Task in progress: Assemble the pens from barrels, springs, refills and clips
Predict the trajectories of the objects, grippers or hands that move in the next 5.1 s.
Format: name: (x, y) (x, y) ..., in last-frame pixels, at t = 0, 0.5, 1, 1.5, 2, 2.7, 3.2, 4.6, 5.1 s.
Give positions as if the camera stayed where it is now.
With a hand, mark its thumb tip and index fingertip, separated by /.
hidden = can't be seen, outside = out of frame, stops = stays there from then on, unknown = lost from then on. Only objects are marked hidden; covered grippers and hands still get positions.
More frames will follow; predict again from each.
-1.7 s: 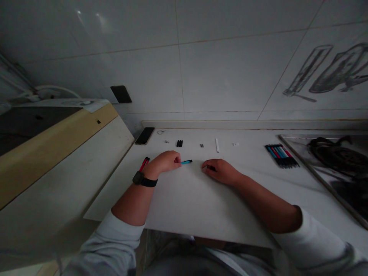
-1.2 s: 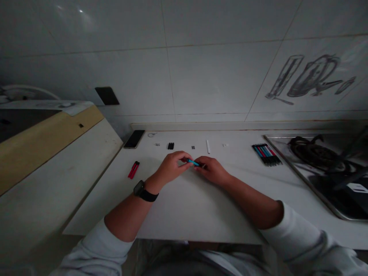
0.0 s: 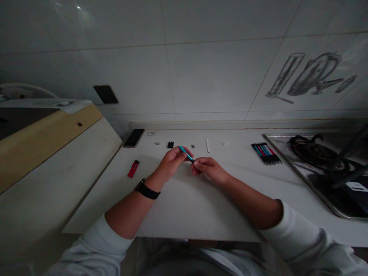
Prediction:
blue pen barrel: (186, 154) (187, 154) (171, 142) (169, 140) (185, 152) (189, 155) (190, 156) (214, 143) (216, 155)
small white plastic pen part: (227, 144) (227, 144) (227, 144) (227, 144) (227, 144) (228, 143) (218, 145) hidden hidden
left hand: (188, 153)/(190, 155) (190, 157)/(190, 154) (175, 144)/(174, 143) (171, 142)/(171, 140) (184, 155)/(187, 153) (187, 160)/(188, 157) (189, 161)/(190, 159) (190, 162)/(191, 163) (184, 156)/(186, 162)
right hand: (193, 163)/(192, 170) (192, 162)/(191, 169) (196, 160)/(196, 166) (240, 130)/(236, 133) (219, 145)/(215, 143) (230, 145)/(228, 143) (219, 146)/(217, 144) (218, 141)/(216, 140) (211, 152)/(210, 147)

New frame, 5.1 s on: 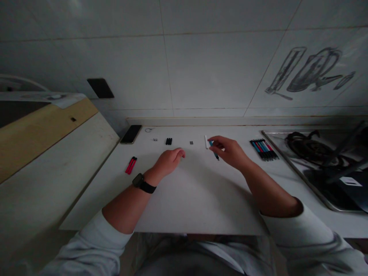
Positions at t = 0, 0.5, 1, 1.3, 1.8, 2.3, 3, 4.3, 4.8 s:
blue pen barrel: (214, 151) (209, 166) (211, 167) stops
black pen grip section: (171, 141) (171, 141) (171, 141) (171, 141) (171, 141) (174, 142) (191, 143) (195, 152) (193, 153)
silver pen tip: (156, 140) hidden hidden hidden hidden hidden (175, 144) (188, 152) (188, 153)
left hand: (182, 152)/(184, 158) (164, 143)/(167, 136) (158, 145)/(158, 140) (158, 145)/(158, 145) (159, 137)/(159, 138) (156, 134)/(156, 134) (176, 143)/(176, 143) (188, 151)/(188, 153) (188, 151)/(187, 158)
right hand: (210, 148)/(209, 143) (210, 169)/(209, 167) (204, 166)/(205, 162) (199, 158)/(199, 157) (178, 145)/(173, 142) (178, 142)/(173, 141) (193, 144)/(190, 144) (199, 154)/(195, 152) (198, 154)/(195, 154)

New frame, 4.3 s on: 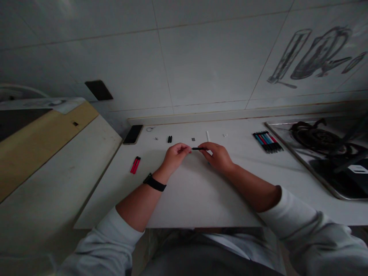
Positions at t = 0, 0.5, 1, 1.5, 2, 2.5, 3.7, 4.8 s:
black pen grip section: (198, 149) (196, 150) (196, 150) (197, 149) (196, 149) (196, 152) (186, 143) (192, 148)
small pen spring: (194, 140) (194, 140) (194, 140) (194, 140) (194, 140) (194, 140) (197, 139) (203, 142)
left hand: (191, 148)/(190, 150) (191, 148)/(190, 155) (192, 150)/(191, 151) (190, 150)/(190, 150) (190, 150)/(190, 151) (194, 155)/(193, 151) (185, 146)/(184, 146) (190, 151)/(193, 149)
right hand: (201, 150)/(198, 149) (201, 151)/(197, 150) (200, 151)/(199, 151) (200, 152)/(199, 148) (200, 152)/(198, 149) (199, 153)/(198, 152) (202, 140)/(197, 139) (202, 142)/(204, 143)

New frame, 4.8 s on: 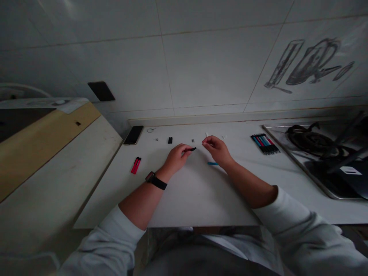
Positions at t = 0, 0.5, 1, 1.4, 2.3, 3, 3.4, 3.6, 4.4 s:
white pen refill: (207, 134) (207, 134) (207, 134) (207, 134) (210, 139) (206, 147) (203, 148) (203, 150) (204, 153)
right hand: (202, 143)/(203, 144) (200, 148)/(200, 148) (209, 140)/(206, 137) (215, 146)/(208, 144) (208, 153)/(207, 154) (210, 148)/(208, 150) (206, 149)/(202, 150) (204, 150)/(201, 153) (204, 154)/(199, 153)

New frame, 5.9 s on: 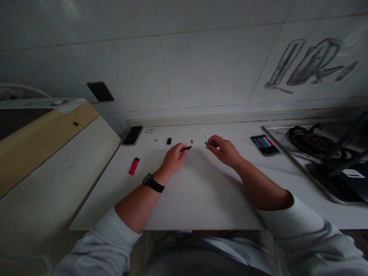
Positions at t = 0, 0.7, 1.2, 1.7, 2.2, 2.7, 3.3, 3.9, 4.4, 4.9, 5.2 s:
blue pen barrel: (209, 143) (211, 146) (205, 153) stops
black pen grip section: (188, 148) (190, 150) (194, 153) stops
left hand: (186, 151)/(188, 149) (188, 153)/(190, 151) (191, 154)/(193, 154) (190, 154)/(191, 159) (188, 150)/(189, 155) (189, 152)/(189, 155) (191, 153)/(189, 151) (189, 151)/(189, 159) (190, 154)/(190, 154) stops
right hand: (207, 147)/(208, 146) (207, 147)/(206, 146) (202, 155)/(201, 153) stops

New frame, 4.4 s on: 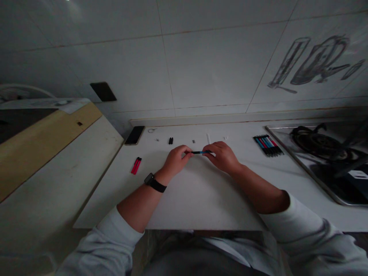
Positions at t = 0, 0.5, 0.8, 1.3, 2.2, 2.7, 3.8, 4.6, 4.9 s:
blue pen barrel: (206, 152) (207, 152) (207, 152) (206, 153) (218, 141) (223, 137) (233, 132) (256, 135) (253, 138)
black pen grip section: (195, 153) (195, 152) (195, 152) (195, 153) (214, 152) (219, 149) (228, 143) hidden hidden
silver pen tip: hidden hidden hidden hidden (212, 158) (216, 156) (225, 150) hidden hidden
right hand: (204, 153)/(203, 152) (204, 153)/(203, 153) (205, 153)/(202, 153) (204, 154)/(202, 154) (219, 135)/(222, 130) (224, 131)/(227, 127) (236, 125)/(239, 121) (256, 137)/(255, 134) (255, 139)/(254, 137)

